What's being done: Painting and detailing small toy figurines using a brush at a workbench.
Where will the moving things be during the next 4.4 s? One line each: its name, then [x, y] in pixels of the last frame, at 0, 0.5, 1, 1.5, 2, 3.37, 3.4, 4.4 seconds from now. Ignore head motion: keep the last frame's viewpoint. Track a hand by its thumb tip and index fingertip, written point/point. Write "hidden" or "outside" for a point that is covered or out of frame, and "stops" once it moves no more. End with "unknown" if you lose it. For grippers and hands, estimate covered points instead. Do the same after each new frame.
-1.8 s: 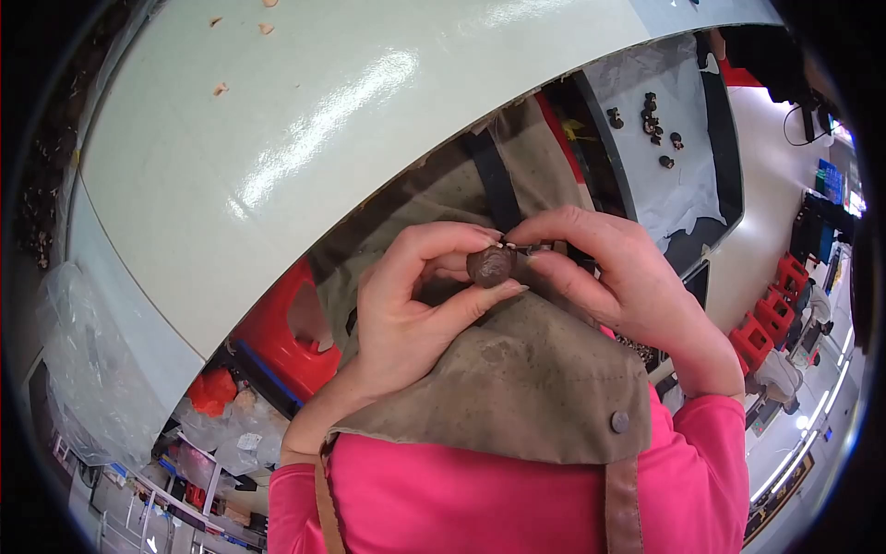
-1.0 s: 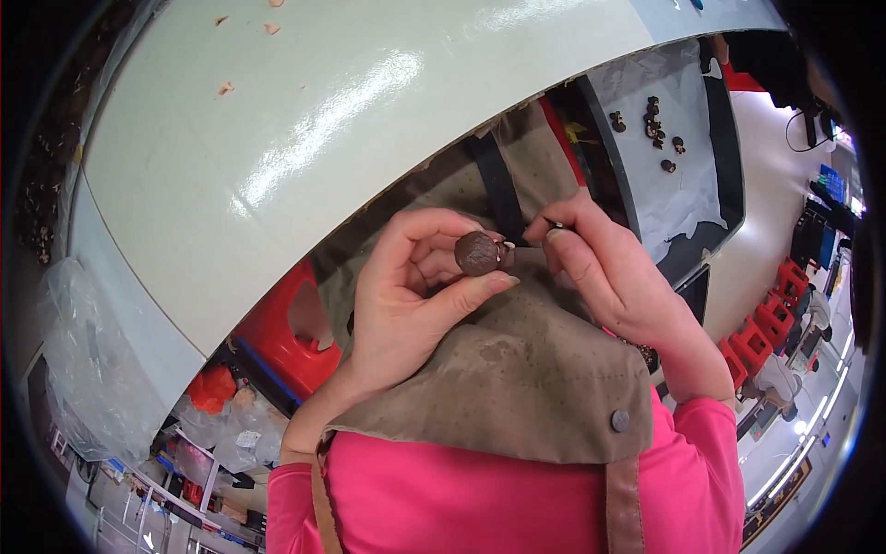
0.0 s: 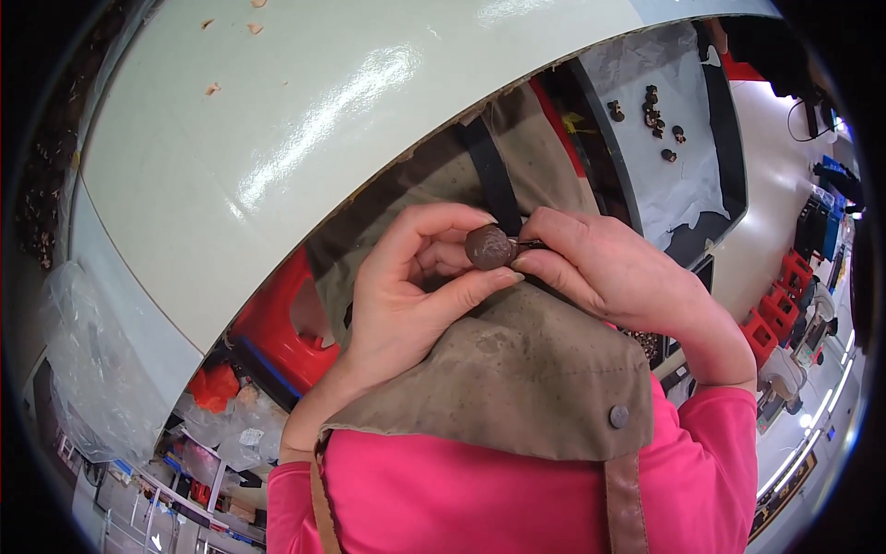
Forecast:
small brown toy figurine: [491, 248] [467, 261] [449, 270] [482, 258] [484, 262] [475, 261] [473, 261] [477, 268]
thin dark metal-tipped craft tool: [534, 244] [509, 256] [493, 267] [522, 255] stops
left hand: [498, 277]/[479, 216] [471, 289]/[455, 229] [457, 304]/[433, 243] [488, 292]/[466, 233] [491, 287]/[471, 234] [484, 288]/[463, 234] [484, 288]/[463, 233] [484, 294]/[465, 241]
right hand: [528, 263]/[529, 244] [504, 274]/[531, 261] [483, 286]/[510, 272] [514, 273]/[535, 256] [514, 272]/[535, 265] stops

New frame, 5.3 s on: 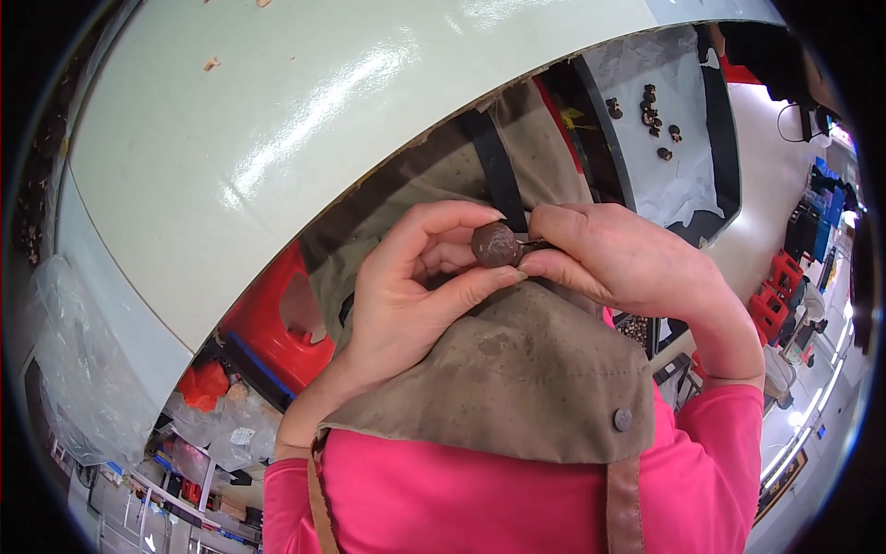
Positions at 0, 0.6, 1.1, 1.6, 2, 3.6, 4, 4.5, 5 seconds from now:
small brown toy figurine: [497, 245] [490, 240] [494, 239] [498, 237] [525, 244] hidden [495, 279] [498, 279] [553, 227]
thin dark metal-tipped craft tool: [537, 244] [529, 237] [534, 234] [587, 215] [595, 235] [566, 258] [560, 264] [561, 264] [589, 241]
left hand: [504, 284]/[486, 216] [494, 269]/[480, 211] unknown
right hand: [531, 266]/[550, 250] [524, 263]/[560, 243] [530, 259]/[570, 244] [596, 210]/[574, 214] [597, 250]/[578, 212] [556, 273]/[547, 247] [551, 275]/[537, 249] [555, 277]/[541, 253] unknown

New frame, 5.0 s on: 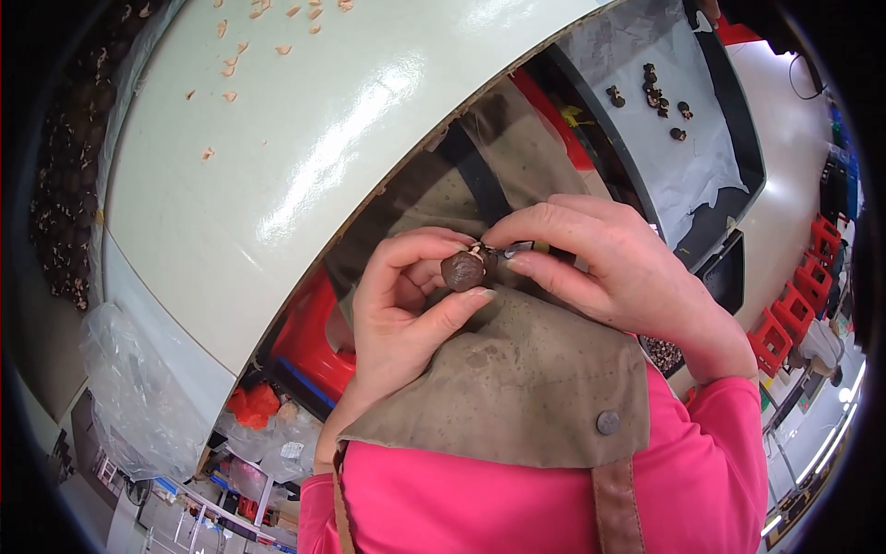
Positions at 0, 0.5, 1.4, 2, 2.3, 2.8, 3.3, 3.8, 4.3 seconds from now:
small brown toy figurine: [468, 269] [466, 265] [464, 277] [446, 271] [431, 270] [428, 274] [426, 273] [424, 273] [439, 277]
thin dark metal-tipped craft tool: [512, 274] [534, 248] [523, 255] [513, 251] [495, 226] [515, 236] [501, 238] [574, 239] [523, 248]
left hand: [481, 300]/[448, 245] [476, 296]/[447, 238] [476, 307]/[448, 250] [462, 300]/[428, 247] [443, 297]/[412, 245] [444, 303]/[415, 251] [442, 302]/[410, 246] [441, 302]/[405, 251] [451, 304]/[420, 249]

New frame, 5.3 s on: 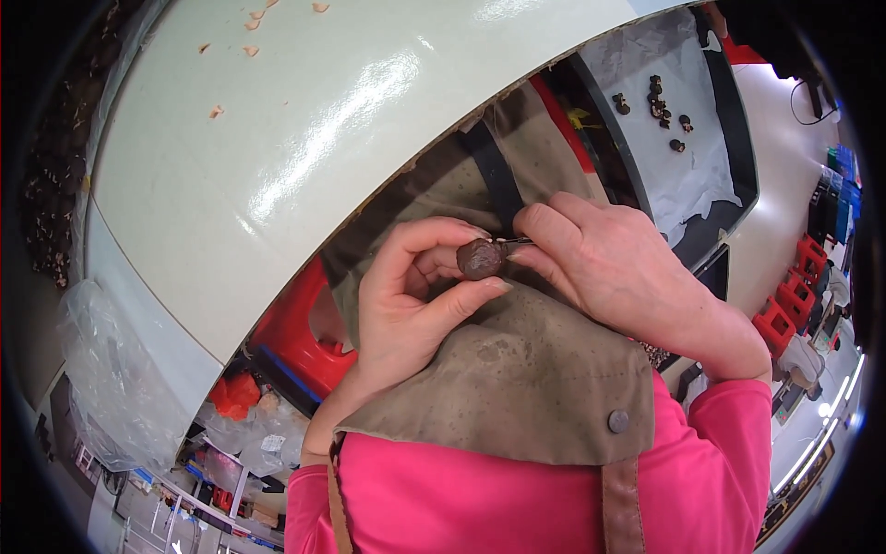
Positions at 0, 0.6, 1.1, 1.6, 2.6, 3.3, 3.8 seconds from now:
small brown toy figurine: [482, 259] [479, 260] [477, 261] [478, 267] [474, 359] [487, 266] [484, 267]
thin dark metal-tipped craft tool: [523, 242] [522, 242] [539, 225] [549, 221] [576, 187] [568, 221] [557, 218]
right hand: [524, 256]/[548, 237] [535, 261]/[562, 247] [534, 251]/[544, 247] [527, 244]/[519, 242] [540, 206]/[531, 210] [537, 253]/[527, 233] [525, 247]/[519, 234]

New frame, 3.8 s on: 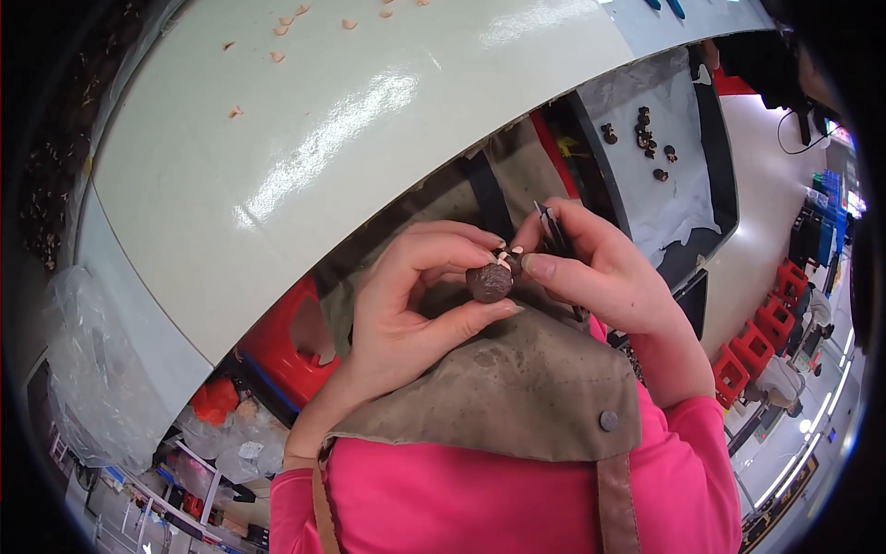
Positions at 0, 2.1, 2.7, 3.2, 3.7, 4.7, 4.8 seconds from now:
thin dark metal-tipped craft tool: [558, 238] [558, 264] [553, 263] [554, 251] [553, 260] stops
right hand: [530, 262]/[524, 250] [553, 275]/[536, 253] [551, 267]/[531, 245] [560, 256]/[533, 237] [550, 270]/[526, 246] stops

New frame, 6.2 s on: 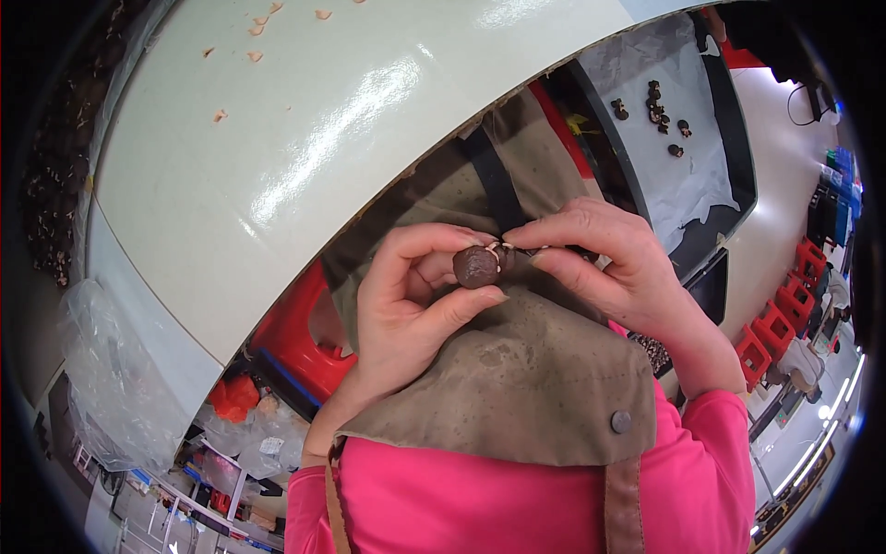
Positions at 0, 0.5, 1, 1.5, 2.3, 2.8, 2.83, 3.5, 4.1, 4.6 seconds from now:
thin dark metal-tipped craft tool: [554, 249] [554, 246] [552, 248] [547, 251] [558, 245] [557, 247] [556, 247] [539, 249] [541, 228] [540, 248]
left hand: [492, 300]/[464, 237] [496, 301]/[466, 240] [505, 306]/[481, 249] [503, 306]/[482, 254] unknown
right hand: [548, 259]/[525, 237] [548, 263]/[530, 229] [545, 264]/[527, 236] [548, 260]/[532, 229] [551, 257]/[530, 229] [549, 259]/[529, 232] [549, 259]/[529, 232] [542, 258]/[527, 234] [552, 235]/[525, 202] [536, 262]/[510, 233]

